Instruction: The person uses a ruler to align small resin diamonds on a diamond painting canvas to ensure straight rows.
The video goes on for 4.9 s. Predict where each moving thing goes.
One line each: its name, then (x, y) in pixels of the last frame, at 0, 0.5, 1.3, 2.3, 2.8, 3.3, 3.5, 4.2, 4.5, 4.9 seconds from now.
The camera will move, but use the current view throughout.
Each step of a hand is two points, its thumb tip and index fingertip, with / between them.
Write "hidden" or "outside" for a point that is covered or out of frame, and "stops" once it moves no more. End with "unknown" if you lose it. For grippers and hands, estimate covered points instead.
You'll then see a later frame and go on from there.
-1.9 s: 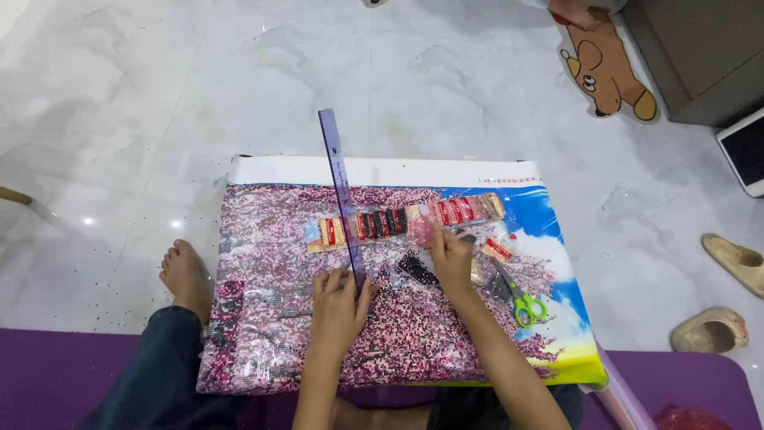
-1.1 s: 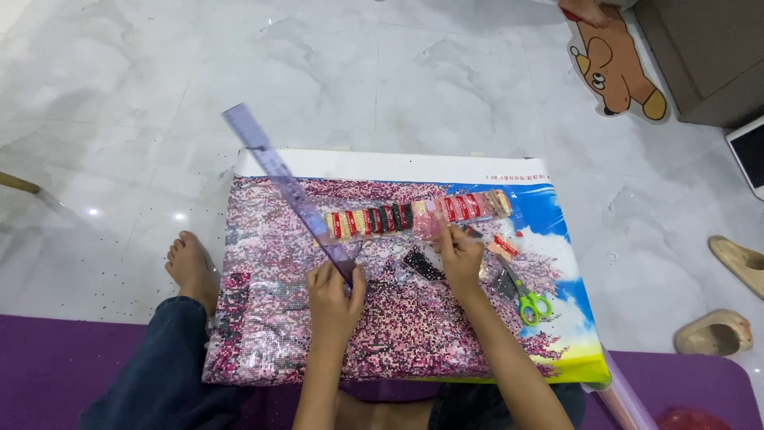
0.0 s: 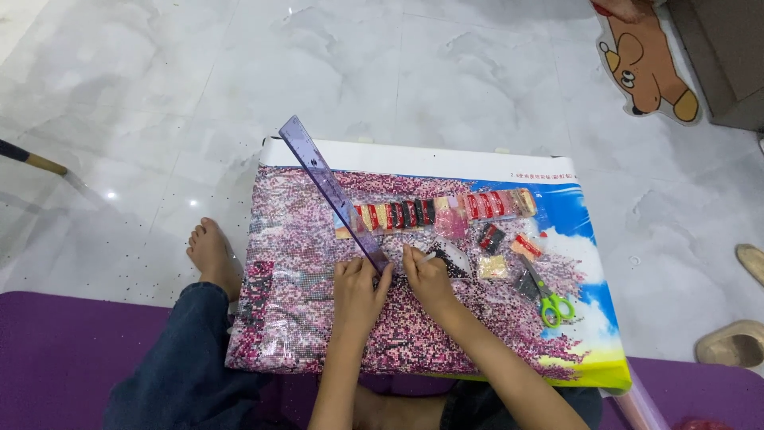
translucent purple ruler: (337, 196) (338, 195) (339, 194) (363, 195) (371, 195) (373, 193) (350, 184) (320, 200) stops
thin white diamond applicator pen: (427, 257) (433, 259) (413, 272) (489, 233) (471, 231) (478, 233) (482, 242) (430, 263) (411, 270) (424, 262)
right hand: (405, 249)/(407, 273) (408, 251)/(405, 274) (393, 255)/(398, 271) (488, 209)/(471, 227) (448, 214)/(451, 240) (459, 214)/(458, 239) (442, 225)/(439, 244) (403, 248)/(406, 277) stops

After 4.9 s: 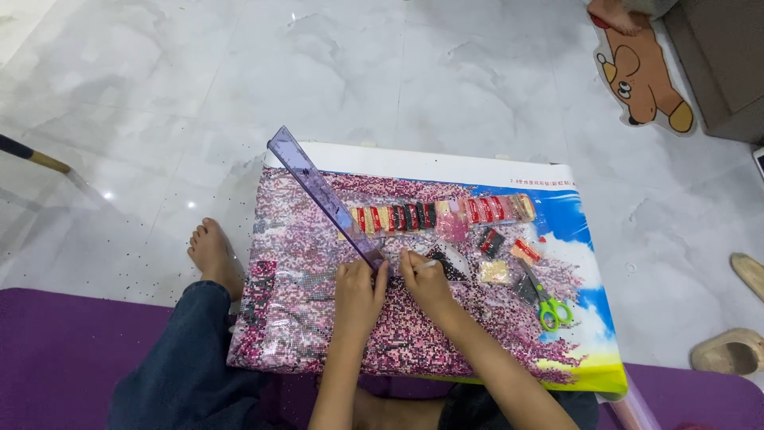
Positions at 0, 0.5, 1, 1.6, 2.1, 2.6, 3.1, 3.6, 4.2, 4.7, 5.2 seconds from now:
translucent purple ruler: (328, 201) (332, 200) (334, 199) (387, 194) (389, 195) (389, 197) (304, 194) (293, 198) (337, 191) (351, 190) (348, 190)
thin white diamond applicator pen: (427, 264) (431, 263) (426, 265) (497, 234) (493, 236) (490, 240) (486, 238) (496, 239) (430, 253) (405, 266) (414, 261)
left hand: (387, 262)/(381, 280) (389, 264)/(383, 279) (387, 264)/(384, 278) (396, 277)/(392, 280) (395, 279)/(393, 278) (396, 278)/(392, 282) (373, 269)/(379, 272) (363, 262)/(372, 262) (387, 264)/(387, 265) stops
right hand: (402, 251)/(404, 278) (406, 252)/(406, 277) (401, 252)/(405, 281) (500, 214)/(472, 235) (473, 223)/(463, 249) (463, 227)/(458, 254) (453, 224)/(454, 249) (467, 222)/(458, 244) (403, 243)/(408, 269) (388, 251)/(398, 275) (396, 253)/(401, 275)

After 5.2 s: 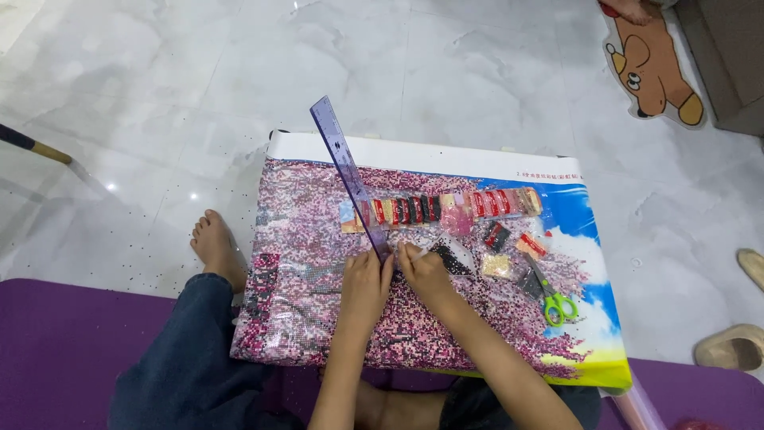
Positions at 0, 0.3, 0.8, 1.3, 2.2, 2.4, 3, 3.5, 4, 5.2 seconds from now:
translucent purple ruler: (352, 183) (354, 183) (352, 183) (411, 192) (419, 193) (417, 190) (342, 188) (342, 187) (339, 187) (344, 177)
thin white diamond applicator pen: (419, 254) (426, 249) (414, 252) (515, 241) (488, 228) (490, 228) (487, 236) (492, 226) (493, 227) (421, 247)
left hand: (391, 256)/(385, 260) (392, 258)/(387, 259) (394, 258)/(387, 261) (401, 278)/(400, 274) (404, 278)/(404, 275) (402, 276)/(403, 274) (384, 267)/(392, 266) (385, 265)/(394, 265) (385, 264)/(390, 265) (383, 257)/(383, 254)
right hand: (401, 246)/(406, 269) (402, 243)/(407, 265) (392, 247)/(400, 266) (520, 220)/(493, 241) (461, 211)/(462, 236) (465, 213)/(463, 235) (488, 218)/(462, 238) (463, 215)/(461, 238) (464, 215)/(460, 238) (397, 240)/(401, 266)

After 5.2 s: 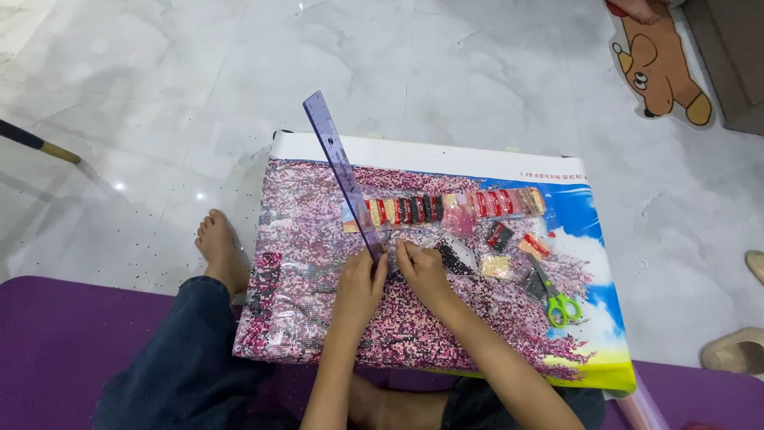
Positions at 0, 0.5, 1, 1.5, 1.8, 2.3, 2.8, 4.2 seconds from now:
translucent purple ruler: (345, 178) (342, 180) (346, 178) (342, 182) (302, 203) (307, 214) (308, 213) (346, 177)
thin white diamond applicator pen: (421, 248) (423, 246) (406, 252) (400, 259) (498, 234) (495, 230) (492, 229) (399, 254)
right hand: (397, 242)/(402, 268) (400, 241)/(399, 264) (391, 248)/(399, 268) (383, 254)/(391, 271) (463, 214)/(454, 224) (466, 216)/(463, 243) (464, 216)/(464, 240) (388, 248)/(393, 273)

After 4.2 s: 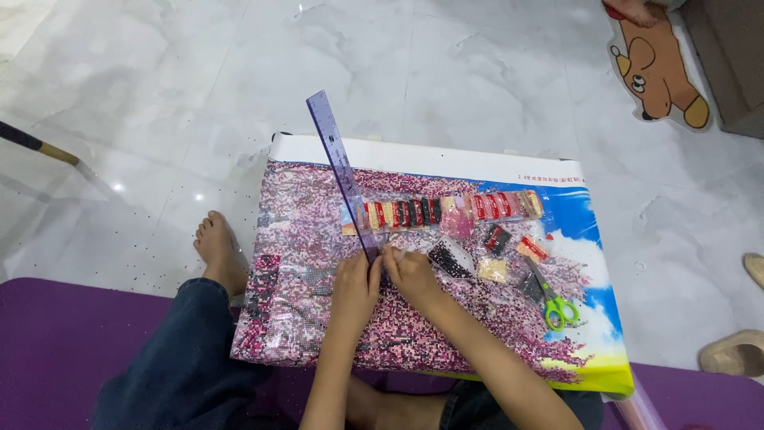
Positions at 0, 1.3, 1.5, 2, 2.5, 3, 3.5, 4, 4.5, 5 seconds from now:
translucent purple ruler: (345, 178) (359, 173) (375, 170) (388, 170) (383, 171) (382, 171) (377, 171) (294, 187) (319, 178) (338, 177)
thin white diamond applicator pen: (398, 256) hidden hidden hidden hidden hidden hidden (447, 312) (440, 317) (445, 312)
left hand: (378, 259)/(379, 267) (402, 247)/(400, 257) (404, 253)/(402, 259) (405, 255)/(404, 260) (402, 253)/(402, 260) (403, 254)/(403, 259) (404, 253)/(402, 260) (373, 234)/(379, 236) (382, 236)/(384, 248) (388, 241)/(388, 256)
right hand: (387, 250)/(392, 274) (435, 235)/(426, 262) (423, 240)/(420, 265) (413, 247)/(416, 269) (419, 241)/(418, 264) (425, 239)/(420, 265) (410, 250)/(417, 270) (425, 279)/(417, 261) (415, 277)/(408, 256) (420, 273)/(412, 250)

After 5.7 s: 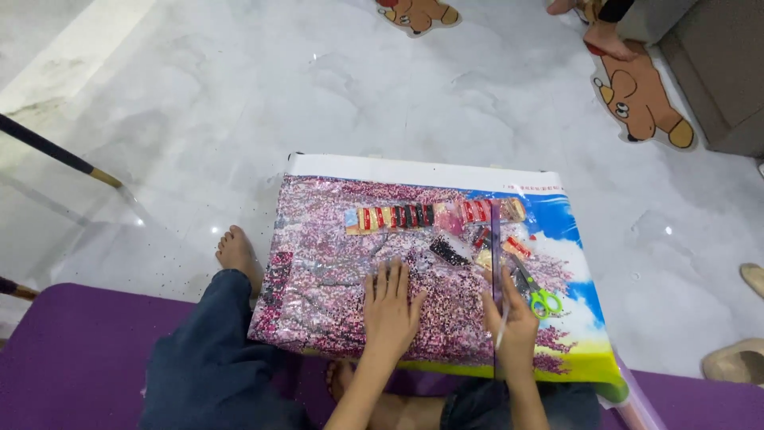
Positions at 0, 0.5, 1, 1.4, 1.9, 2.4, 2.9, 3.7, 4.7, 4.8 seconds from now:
translucent purple ruler: (497, 281) (504, 290) (479, 226) (485, 231) (490, 236) (490, 235) (490, 234) (600, 276) (586, 273) (596, 279)
left hand: (422, 292)/(401, 264) (421, 294)/(399, 264) (418, 294)/(402, 264) (419, 291)/(410, 272) (421, 295)/(411, 270) (417, 295)/(410, 270) (415, 293)/(409, 269) (282, 246)/(267, 239) (346, 253)/(325, 234) (405, 283)/(391, 256)
right hand: (483, 299)/(504, 264) (496, 292)/(510, 267) (478, 211)/(468, 191) (492, 215)/(477, 206) (498, 218)/(485, 207) (497, 216)/(484, 205) (497, 216)/(486, 205) (583, 259)/(588, 257) (566, 281)/(589, 279) (582, 275)/(592, 277)

